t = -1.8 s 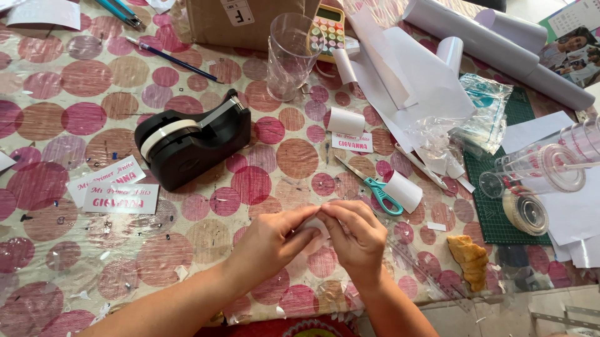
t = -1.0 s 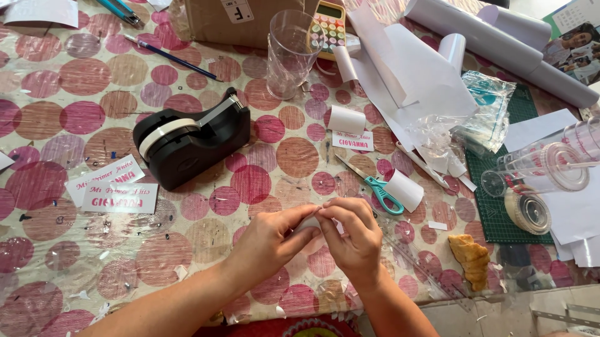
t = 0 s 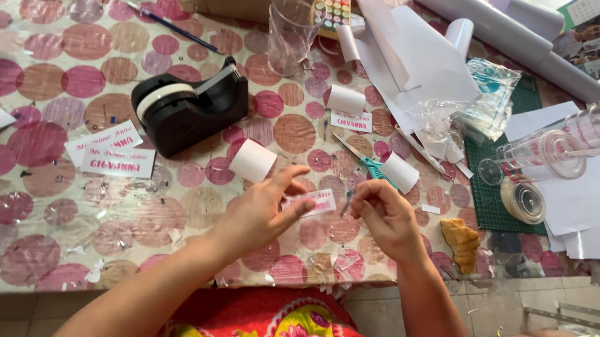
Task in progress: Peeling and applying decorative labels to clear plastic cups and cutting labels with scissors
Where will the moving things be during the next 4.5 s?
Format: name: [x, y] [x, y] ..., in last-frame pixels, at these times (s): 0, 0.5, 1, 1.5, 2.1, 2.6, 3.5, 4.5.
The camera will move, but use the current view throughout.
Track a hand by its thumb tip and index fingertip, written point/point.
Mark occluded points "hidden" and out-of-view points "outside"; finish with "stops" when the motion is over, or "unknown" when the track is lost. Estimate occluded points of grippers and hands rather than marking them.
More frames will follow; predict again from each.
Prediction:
white name label with pink lettering: [312, 203] [313, 206] [310, 207] [318, 201] [298, 195] stops
left hand: [310, 205]/[309, 174] [299, 221]/[298, 199] [297, 226]/[299, 211] [300, 224]/[303, 205] [279, 228]/[281, 208] [294, 224]/[290, 201] [285, 202]/[285, 193] [281, 192]/[281, 177]
right hand: [356, 202]/[358, 200] [334, 205]/[338, 196] [332, 205]/[334, 199] [337, 203]/[338, 199] [316, 203]/[316, 199] [322, 189]/[326, 170] stops

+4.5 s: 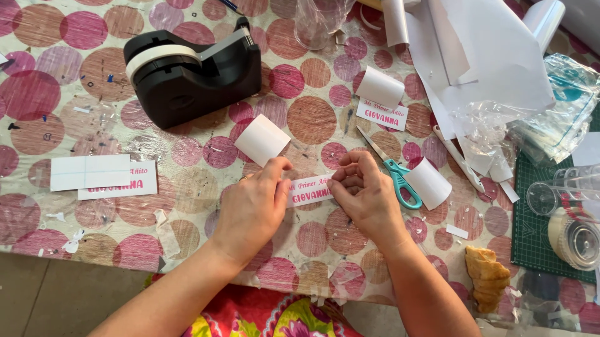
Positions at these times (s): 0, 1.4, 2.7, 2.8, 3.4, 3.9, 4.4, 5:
white name label with pink lettering: [309, 191] [312, 189] [312, 186] [309, 189] [308, 200] [311, 211] [308, 212] [302, 218]
left hand: [288, 186]/[291, 168] [294, 186]/[298, 165] [311, 205]/[280, 147] [317, 209]/[289, 142] [309, 208]/[300, 157] [312, 220]/[313, 173] [306, 221]/[310, 176] [295, 226]/[302, 178]
right hand: [332, 184]/[343, 164] [331, 183]/[342, 162] [340, 184]/[368, 168] [336, 188]/[365, 170] [369, 178]/[396, 162] [339, 209]/[365, 185] [336, 211]/[368, 194] [352, 217]/[372, 201]

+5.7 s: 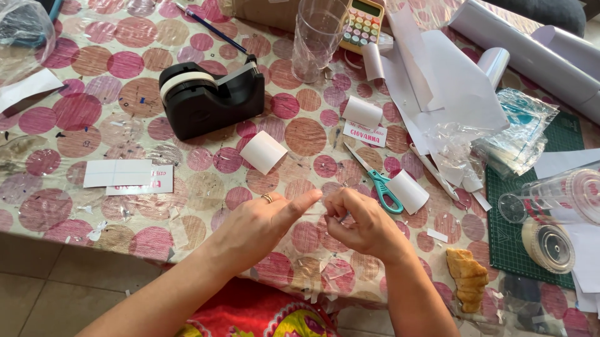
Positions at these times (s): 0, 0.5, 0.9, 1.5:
white name label with pink lettering: [307, 214] [306, 214] [289, 204] [321, 184]
left hand: [287, 213]/[316, 193] [289, 215]/[307, 186] [283, 214]/[283, 167] [198, 193]/[188, 167]
right hand: [327, 218]/[342, 219] [334, 217]/[356, 224] [358, 188]/[363, 185] [350, 190]/[350, 180]

